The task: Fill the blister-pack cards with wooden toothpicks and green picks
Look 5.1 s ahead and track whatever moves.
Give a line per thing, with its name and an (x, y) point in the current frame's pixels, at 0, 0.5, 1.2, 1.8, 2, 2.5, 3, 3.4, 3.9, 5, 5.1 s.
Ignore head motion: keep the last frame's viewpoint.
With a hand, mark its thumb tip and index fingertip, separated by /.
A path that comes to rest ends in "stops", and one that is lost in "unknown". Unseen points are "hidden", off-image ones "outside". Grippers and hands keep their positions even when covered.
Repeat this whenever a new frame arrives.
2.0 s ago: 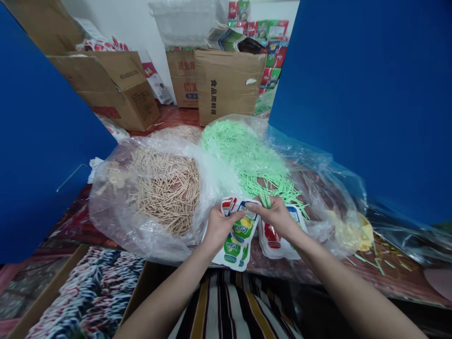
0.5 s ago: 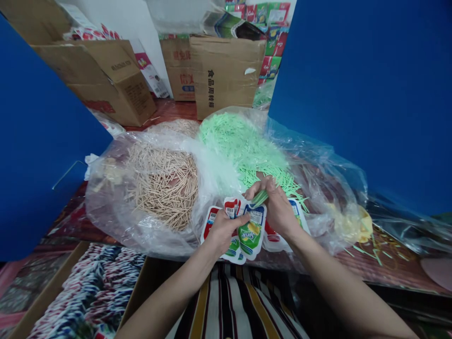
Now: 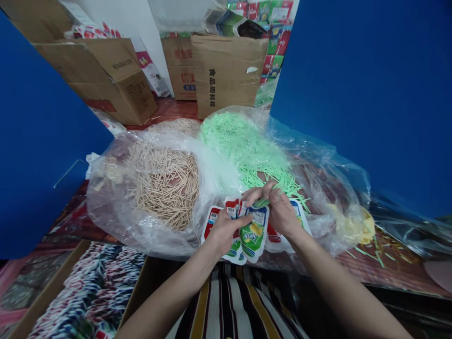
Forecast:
red and green twin pack: (247, 226) (243, 220) (243, 217) (258, 228) (283, 220) (283, 218) (277, 211) stops
red and green twin pack: (222, 234) (222, 234) (222, 234) (222, 234) (222, 234) (222, 234) (211, 232) (203, 239) (184, 235) (178, 235) (176, 235)
left hand: (255, 216)/(250, 204) (248, 212)/(246, 209) (246, 210)/(245, 207) (258, 229)/(254, 226) (252, 226)/(249, 225) (214, 222)/(208, 225) (209, 219)/(214, 218) (198, 219)/(200, 228) (175, 222)/(177, 228) (170, 224)/(173, 231) (169, 224)/(172, 231)
right hand: (276, 189)/(266, 199) (256, 205)/(246, 194) unknown

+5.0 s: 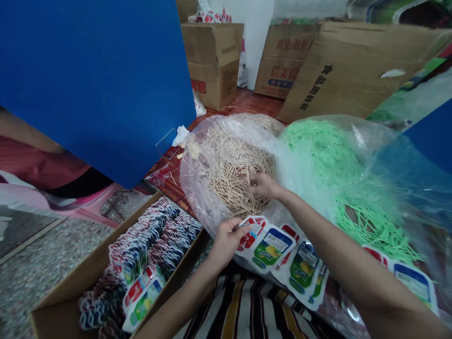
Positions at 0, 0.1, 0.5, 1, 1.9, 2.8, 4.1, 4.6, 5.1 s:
red and green twin pack: (263, 244) (262, 243) (260, 234) (256, 223) (257, 211) (271, 220) (320, 252) (326, 254) (334, 262)
bunch of wooden toothpicks: hidden (252, 186) (252, 187) (263, 175) (256, 179) hidden hidden hidden hidden
left hand: (253, 226)/(249, 233) (252, 226)/(249, 232) (249, 220)/(247, 224) (246, 207)/(245, 211) (247, 199)/(247, 200) (270, 221)/(264, 211) (330, 245)/(319, 239) (336, 249)/(326, 241) (342, 253)/(330, 249)
right hand: (246, 189)/(246, 191) (246, 194)/(249, 195) (247, 185)/(251, 189) (260, 168)/(256, 172) (257, 174)/(247, 173) (271, 214)/(264, 209) (350, 225)/(348, 222) (375, 232)/(375, 233) unknown

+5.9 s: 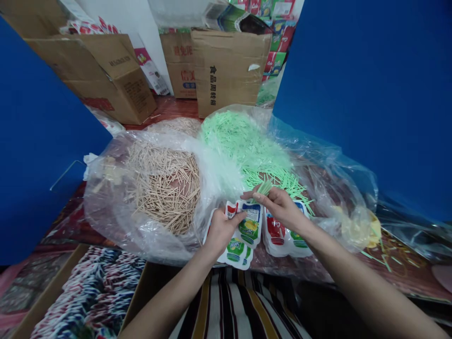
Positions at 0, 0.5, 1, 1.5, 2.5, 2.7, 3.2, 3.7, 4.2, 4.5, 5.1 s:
red and green twin pack: (244, 220) (242, 219) (243, 218) (247, 220) (261, 240) (264, 242) (286, 229) (288, 224) (286, 219) stops
red and green twin pack: (229, 246) (229, 246) (229, 246) (229, 246) (229, 246) (229, 246) (229, 246) (229, 246) (225, 236) (221, 238) (200, 242)
left hand: (246, 213)/(245, 212) (245, 210)/(244, 209) (246, 211)/(244, 209) (246, 221)/(241, 216) (249, 240)/(254, 237) (255, 243)/(260, 239) (282, 233)/(275, 221) (219, 221)/(209, 220) (208, 225)/(212, 228) (207, 218)/(211, 224) (174, 232)/(178, 238)
right hand: (254, 196)/(247, 198) (254, 211)/(245, 198) (251, 219)/(253, 192) (258, 225)/(255, 217) (284, 253)/(280, 253) (286, 255)/(279, 246) (300, 231)/(305, 209) (300, 217)/(303, 203) (227, 219)/(221, 212) (214, 214)/(215, 217) (181, 191)/(189, 191)

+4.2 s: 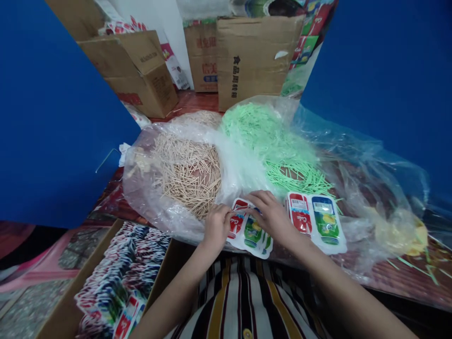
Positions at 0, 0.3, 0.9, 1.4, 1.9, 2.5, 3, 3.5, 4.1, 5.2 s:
red and green twin pack: (246, 225) (234, 226) (200, 227) (128, 199) (144, 206) (179, 207) (182, 207) (186, 203) (179, 199) (157, 206)
bunch of wooden toothpicks: hidden hidden hidden hidden (202, 175) (205, 171) (205, 167) (189, 168) (186, 173) hidden
left hand: (230, 213)/(234, 216) (230, 206)/(233, 212) (200, 215)/(203, 222) (129, 205)/(134, 208) (145, 205)/(150, 206) (180, 200)/(184, 202) (185, 199)/(189, 201) (189, 195)/(193, 196) (184, 193)/(188, 193) (164, 198)/(168, 200)
right hand: (250, 208)/(245, 201) (237, 202)/(238, 205) (203, 180)/(211, 181) (194, 186)/(201, 182) (198, 180)/(201, 180) (198, 170)/(199, 177) (203, 160)/(201, 166) (184, 172)/(184, 177) (185, 177)/(182, 178) (203, 179)/(203, 180)

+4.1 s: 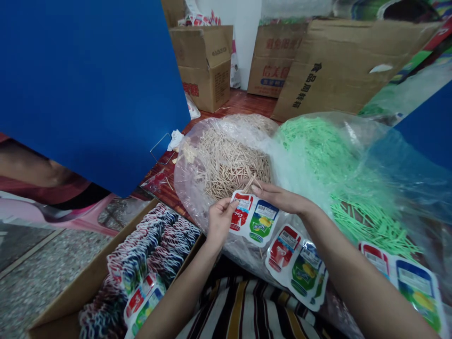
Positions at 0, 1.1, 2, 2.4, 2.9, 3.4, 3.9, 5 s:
red and green twin pack: (252, 217) (232, 219) (253, 223) (260, 229) (270, 235) (282, 231) (304, 247) (316, 249)
left hand: (238, 202)/(239, 203) (221, 202)/(220, 204) (245, 206)/(244, 207) (249, 209)/(246, 208) (258, 213)/(254, 213) (281, 234)/(276, 226) (312, 244)/(304, 238) (324, 248)/(314, 243)
right hand: (252, 189)/(240, 186) (247, 188)/(246, 189) (253, 201)/(241, 193) (264, 212)/(255, 192) (268, 219)/(265, 212) (294, 218)/(293, 220) (313, 236)/(315, 243) (372, 220)/(383, 232)

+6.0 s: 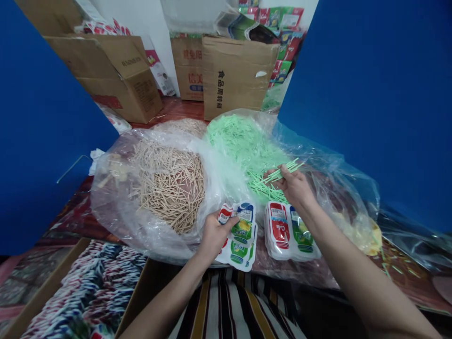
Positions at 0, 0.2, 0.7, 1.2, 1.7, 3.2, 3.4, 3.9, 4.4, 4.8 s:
red and green twin pack: (237, 221) (238, 221) (237, 221) (237, 222) (239, 223) (230, 219) (231, 221) (246, 222) (274, 225) (293, 227)
bunch of green picks: (282, 171) (271, 177) (288, 164) (277, 172) (281, 173) hidden hidden hidden hidden hidden
left hand: (239, 217)/(237, 216) (241, 217)/(239, 216) (240, 217)/(238, 217) (240, 218)/(238, 219) (240, 219)/(238, 219) (232, 213)/(231, 212) (232, 213)/(230, 213) (242, 221)/(237, 216) (265, 227)/(261, 223) (222, 228)/(216, 225)
right hand: (282, 164)/(276, 170) (271, 174)/(264, 178) (279, 166)/(274, 171) (269, 171)/(266, 177) (280, 168)/(277, 171) (242, 214)/(239, 204) (241, 223)/(240, 207) (257, 224)/(256, 213) unknown

